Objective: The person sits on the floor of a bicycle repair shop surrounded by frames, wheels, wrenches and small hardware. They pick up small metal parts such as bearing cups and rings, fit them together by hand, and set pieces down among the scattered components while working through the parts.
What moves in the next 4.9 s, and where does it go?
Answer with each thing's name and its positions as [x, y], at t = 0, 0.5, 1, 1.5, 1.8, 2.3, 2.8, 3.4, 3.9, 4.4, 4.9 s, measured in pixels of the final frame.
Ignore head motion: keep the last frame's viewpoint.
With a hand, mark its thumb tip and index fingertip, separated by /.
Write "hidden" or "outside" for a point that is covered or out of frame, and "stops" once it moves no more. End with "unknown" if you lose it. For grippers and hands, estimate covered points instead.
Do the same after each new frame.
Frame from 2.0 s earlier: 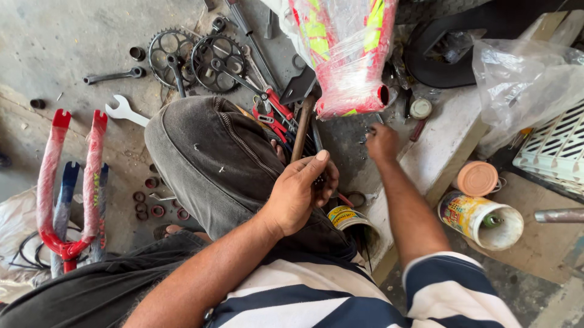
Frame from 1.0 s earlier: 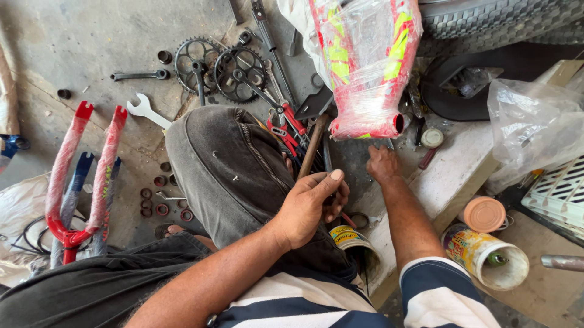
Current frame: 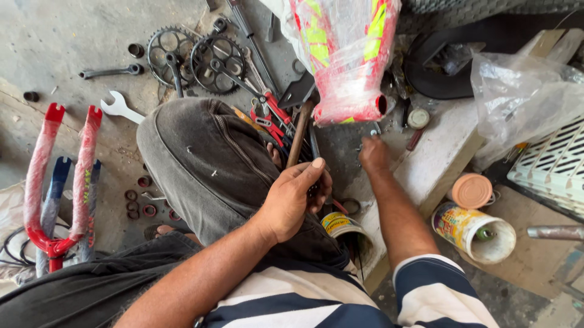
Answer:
bunch of steel ball bearings: [314, 189] [313, 180] [313, 190] hidden hidden hidden hidden [318, 181] [329, 170] [306, 165] [252, 177]
left hand: [317, 161]/[325, 186] [308, 151]/[328, 172] [318, 163]/[326, 185] [318, 160]/[326, 183] [318, 161]/[325, 182] [317, 161]/[326, 181] [324, 159]/[332, 179] [313, 156]/[333, 175] [301, 137]/[349, 152] [259, 184]/[328, 152] [92, 316]/[203, 181]
right hand: [363, 138]/[362, 138] [363, 161]/[364, 154] [383, 127]/[386, 112] [377, 141]/[377, 132] [382, 142]/[380, 134] [383, 142]/[380, 134] [370, 133]/[373, 129] [363, 132]/[365, 124] [350, 133]/[355, 132] [345, 151]/[314, 144] [242, 152]/[193, 157]

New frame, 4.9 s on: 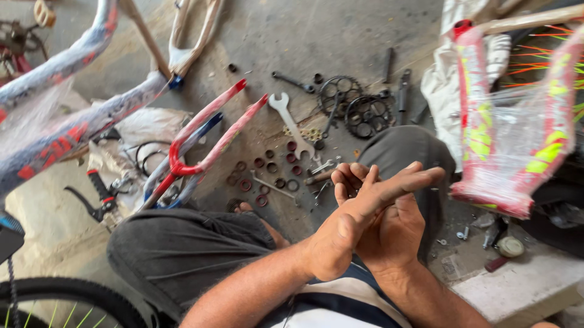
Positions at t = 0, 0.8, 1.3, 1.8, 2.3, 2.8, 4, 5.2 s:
bunch of steel ball bearings: [393, 207] [322, 184] [314, 200] [317, 191] [318, 186] hidden hidden hidden
dark metal bearing cup: [259, 162] [259, 162] [259, 162] [259, 162] [260, 145] [261, 128] [296, 168] [300, 177]
left hand: [362, 219]/[425, 184] [255, 139]/[263, 143] [267, 139]/[277, 144] [248, 145]/[244, 147] [266, 164]/[266, 162] [272, 127]/[263, 117] [294, 177]/[292, 161] [294, 183]/[296, 167]
right hand: [404, 185]/[361, 168] [359, 152]/[316, 170] [346, 157]/[289, 161] [316, 181]/[315, 183] [312, 197]/[309, 192] [306, 172]/[302, 170] [308, 167]/[304, 162] [309, 175]/[305, 170]

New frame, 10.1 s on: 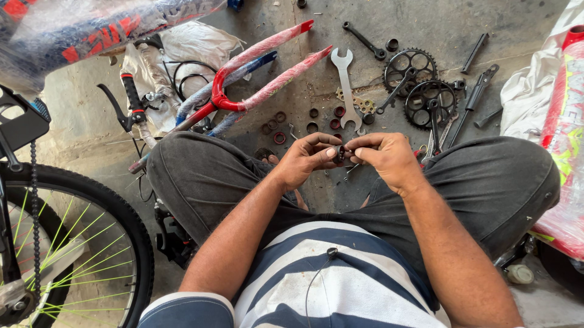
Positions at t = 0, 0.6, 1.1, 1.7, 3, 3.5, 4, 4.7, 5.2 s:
dark metal bearing cup with red interior: hidden hidden hidden hidden hidden [344, 115] [335, 150] [344, 151] [344, 151]
left hand: [331, 150]/[339, 142] [331, 150]/[341, 143] [331, 148]/[341, 143] [332, 151]/[342, 148] [334, 147]/[336, 138] [359, 121]/[352, 107] [339, 160]/[333, 138] [343, 162]/[345, 141] [341, 155]/[346, 141]
right hand: [355, 152]/[348, 146] [356, 152]/[353, 142] [358, 149]/[350, 146] [351, 153]/[347, 148] [372, 132]/[366, 127] [370, 125]/[368, 119] [356, 146]/[346, 141] [352, 151]/[351, 145] [359, 150]/[353, 144]

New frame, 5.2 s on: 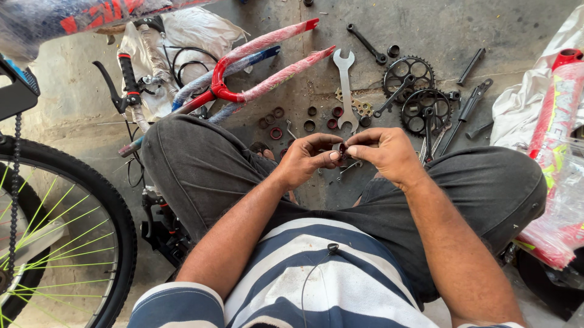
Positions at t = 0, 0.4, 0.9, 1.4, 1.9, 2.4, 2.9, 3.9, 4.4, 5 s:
dark metal bearing cup with red interior: [339, 151] [340, 152] [338, 155] [301, 154] [271, 145] [271, 154] [318, 160] [359, 185] [355, 188] [293, 154]
left hand: [336, 154]/[341, 142] [334, 151]/[341, 141] [334, 152]/[338, 146] [292, 157]/[300, 145] [266, 148]/[270, 135] [264, 156]/[268, 143] [313, 171]/[317, 156] [354, 184]/[363, 176] [348, 186]/[358, 180] [287, 155]/[298, 143]
right hand: [354, 151]/[348, 145] [358, 147]/[354, 141] [349, 153]/[347, 144] [362, 155]/[367, 143] [432, 246]/[435, 245] [440, 238]/[444, 243] [425, 236]/[429, 235] [369, 182]/[372, 175] [365, 187]/[367, 182] [428, 251]/[443, 248]

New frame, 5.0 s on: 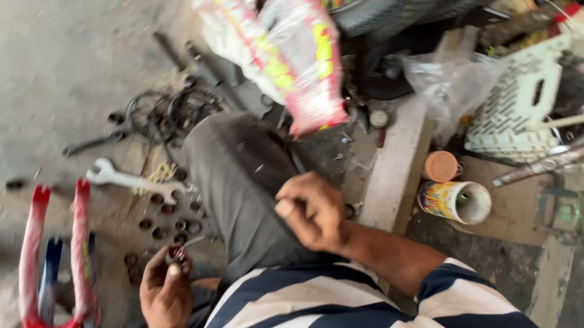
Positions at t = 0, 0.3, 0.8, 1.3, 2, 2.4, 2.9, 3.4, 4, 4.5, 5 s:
dark metal bearing cup with red interior: [177, 256] [170, 255] [169, 259] [178, 251] [183, 263] [194, 238] [174, 249] [178, 242] [190, 241] [182, 242] hidden
small clear plastic packet: hidden hidden [341, 128] [348, 138] [324, 158] [206, 201] [192, 209] [192, 203] [205, 205] [203, 205] outside
left hand: [173, 265]/[169, 246] [160, 263]/[161, 251] [160, 267]/[158, 254] [163, 256]/[173, 238] [163, 257]/[180, 251] [220, 229]/[201, 216] [184, 231]/[183, 227] [187, 224]/[190, 225] [203, 225]/[203, 225] [195, 226]/[198, 224] [93, 189]/[107, 182]
right hand: [287, 204]/[289, 192] [332, 151]/[337, 140] [339, 130]/[340, 117] [352, 135]/[353, 130] [336, 153]/[328, 149] [217, 187]/[197, 184] [202, 174]/[182, 205] [200, 203]/[195, 205] [201, 197]/[202, 199] [206, 181]/[208, 191] [218, 200]/[206, 201]

